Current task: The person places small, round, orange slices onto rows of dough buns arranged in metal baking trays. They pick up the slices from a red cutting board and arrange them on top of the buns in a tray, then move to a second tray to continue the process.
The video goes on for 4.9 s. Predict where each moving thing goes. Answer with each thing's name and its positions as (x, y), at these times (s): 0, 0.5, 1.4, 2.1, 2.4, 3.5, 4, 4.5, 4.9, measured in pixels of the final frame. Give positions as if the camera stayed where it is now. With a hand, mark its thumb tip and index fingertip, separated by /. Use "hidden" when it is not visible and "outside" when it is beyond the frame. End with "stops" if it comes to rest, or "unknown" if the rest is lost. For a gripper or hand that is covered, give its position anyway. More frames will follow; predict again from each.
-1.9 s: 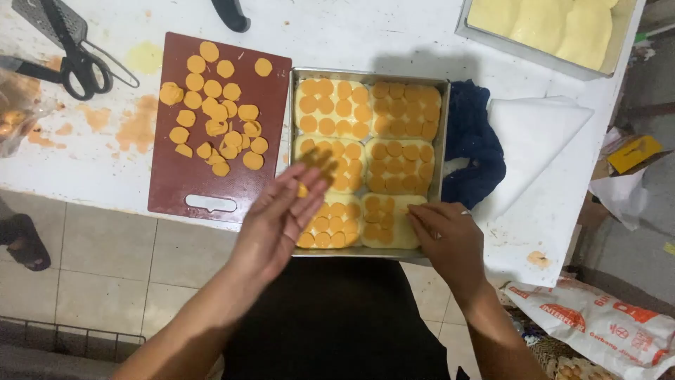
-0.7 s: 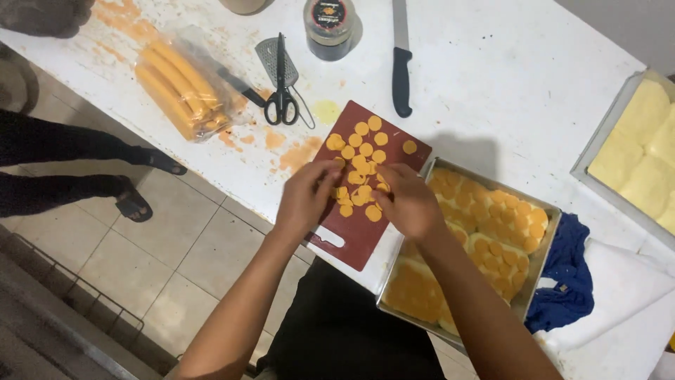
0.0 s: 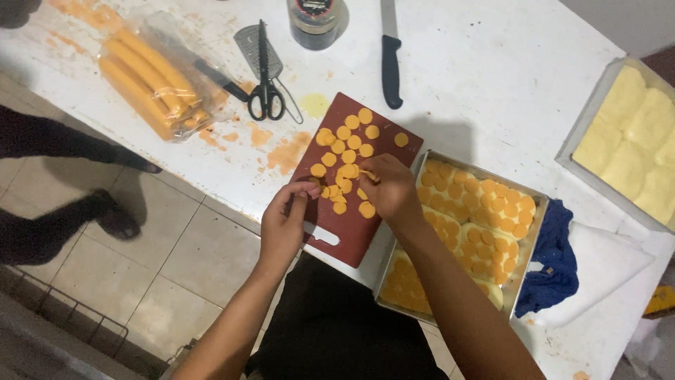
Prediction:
round orange slice: hidden hidden (393, 281) (415, 289) (453, 299) (466, 313) stops
round orange slice: (368, 175) (408, 224) (473, 303) (464, 299) stops
left hand: (302, 192)/(316, 185) (349, 217)/(375, 221) (399, 257)/(417, 261) (427, 266)/(450, 265) (464, 277)/(482, 273) (405, 239)/(422, 230) (397, 237)/(414, 227) (394, 236)/(412, 226) (360, 210)/(366, 195)
right hand: (360, 173)/(359, 169) (355, 264)/(351, 257) (485, 314)/(490, 312) (538, 317)/(539, 310) (463, 316)/(475, 297) (477, 319)/(474, 313) (467, 322)/(473, 317) (470, 317)/(476, 314) (582, 305)/(582, 302)

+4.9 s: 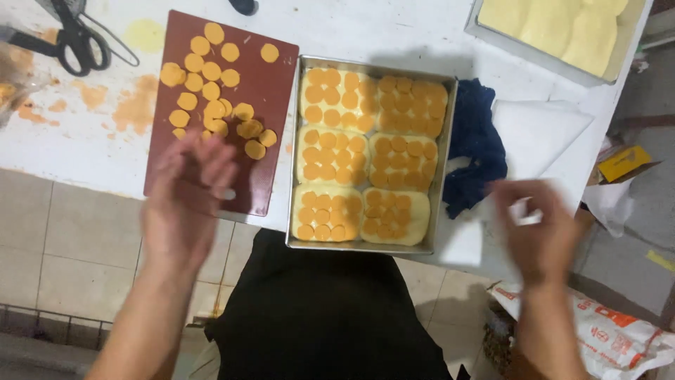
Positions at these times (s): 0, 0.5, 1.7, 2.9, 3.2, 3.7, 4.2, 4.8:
small bunch of orange slices: hidden hidden hidden (259, 211) (297, 218) (341, 234) (369, 234) (342, 221)
left hand: (184, 156)/(199, 135) (138, 184)/(144, 166) (200, 124)/(192, 109) (257, 197)/(262, 196) (293, 210)/(299, 203) (338, 232)/(330, 222) (402, 241)/(404, 233) (341, 218)/(344, 196)
right hand: (501, 191)/(498, 187) (250, 154)/(246, 131) (236, 125)/(233, 98) (424, 227)/(427, 219) (437, 226)/(437, 217) (428, 219)/(426, 214) (407, 245)/(409, 233) (427, 226)/(426, 224)

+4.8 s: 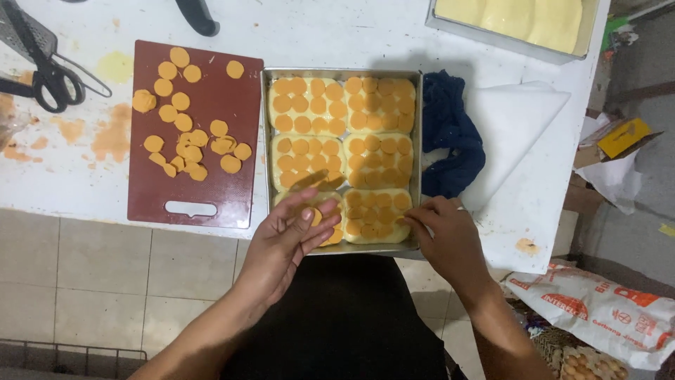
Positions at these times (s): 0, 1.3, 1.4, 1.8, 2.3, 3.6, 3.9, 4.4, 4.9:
metal tray of buns covered with orange slices: (344, 160) (344, 160) (344, 160) (344, 160) (344, 160) outside outside outside outside
metal tray of six pale dough buns: (512, 21) (512, 21) (512, 21) (512, 21) (512, 21) (512, 21) (512, 21) (512, 21) outside
small bunch of orange slices: (313, 216) (400, 231) (400, 230) (399, 229) (397, 230) hidden hidden hidden hidden
left hand: (310, 212)/(317, 191) (256, 192)/(267, 179) (251, 196)/(262, 182) (236, 207)/(249, 195) (246, 216)/(255, 203) (249, 28)/(247, 35) outside outside (428, 1)/outside
right hand: (407, 216)/(407, 214) (407, 235)/(405, 232) (406, 234)/(404, 231) (407, 231)/(406, 229) (409, 228)/(409, 225) (423, 25)/(422, 49) outside (574, 5)/(574, 6) (585, 28)/(579, 48)

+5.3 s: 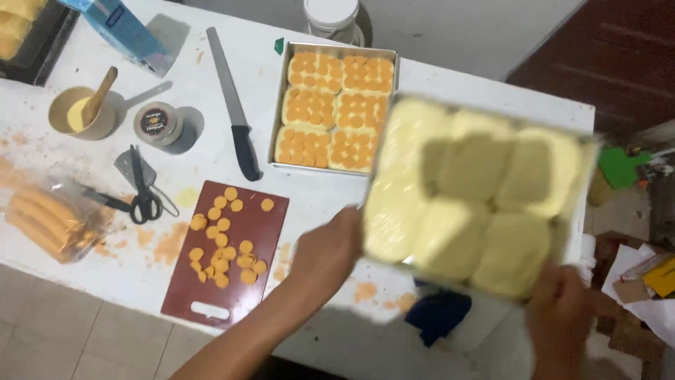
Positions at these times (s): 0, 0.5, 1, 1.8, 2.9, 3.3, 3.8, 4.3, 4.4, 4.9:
metal tray of six pale dough buns: (475, 196) (329, 280) (320, 276) (344, 281) stops
round orange slice: hidden hidden hidden hidden hidden hidden (211, 286) (269, 326) (282, 334) outside
round orange slice: hidden hidden hidden hidden hidden (191, 267) (185, 271) (233, 305) (243, 313) (294, 350)
right hand: (552, 267)/(548, 290) (400, 338)/(399, 318) (402, 322)/(398, 315) (255, 263)/(256, 244) (205, 287)/(199, 275) (223, 279)/(204, 275) (210, 291)/(210, 287) (216, 326)/(208, 325) (231, 331)/(227, 334) outside

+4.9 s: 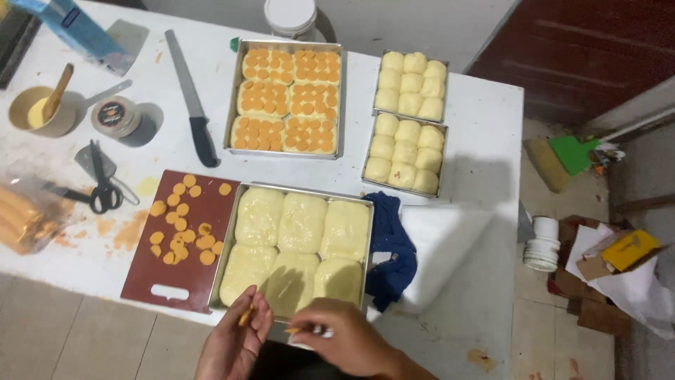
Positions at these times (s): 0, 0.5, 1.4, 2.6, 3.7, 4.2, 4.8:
round orange slice: (292, 330) (271, 308) (242, 276) (247, 194) stops
round orange slice: (245, 316) (256, 302) (175, 290) (171, 283) hidden hidden hidden
left hand: (247, 302)/(255, 289) (261, 301)/(277, 292) (172, 272)/(209, 253) (166, 282)/(165, 257) (167, 281)/(171, 270) (159, 278)/(157, 262) (171, 261)/(171, 253)
right hand: (292, 342)/(288, 328) (300, 316)/(293, 318) (240, 277)/(242, 274) (251, 201)/(248, 196) (261, 194)/(266, 192) (198, 228)/(197, 214) (202, 250)/(207, 233)

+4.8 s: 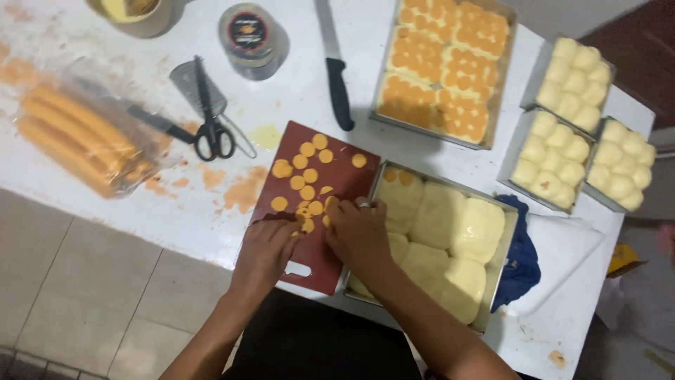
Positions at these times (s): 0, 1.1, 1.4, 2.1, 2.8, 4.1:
round orange slice: (329, 220) (421, 183) stops
small handful of orange slices: hidden (295, 224) (299, 220) (275, 210) (266, 210) (319, 207)
left hand: (301, 236)/(302, 228) (306, 230)/(296, 216) (304, 225)/(300, 212) (264, 203)/(280, 195) (248, 211)/(267, 199) (322, 206)/(325, 192)
right hand: (328, 226)/(333, 208) (422, 190)/(425, 185) (424, 190)/(421, 183) (322, 208)/(326, 196) (294, 182)/(284, 168) (396, 187)/(392, 187)

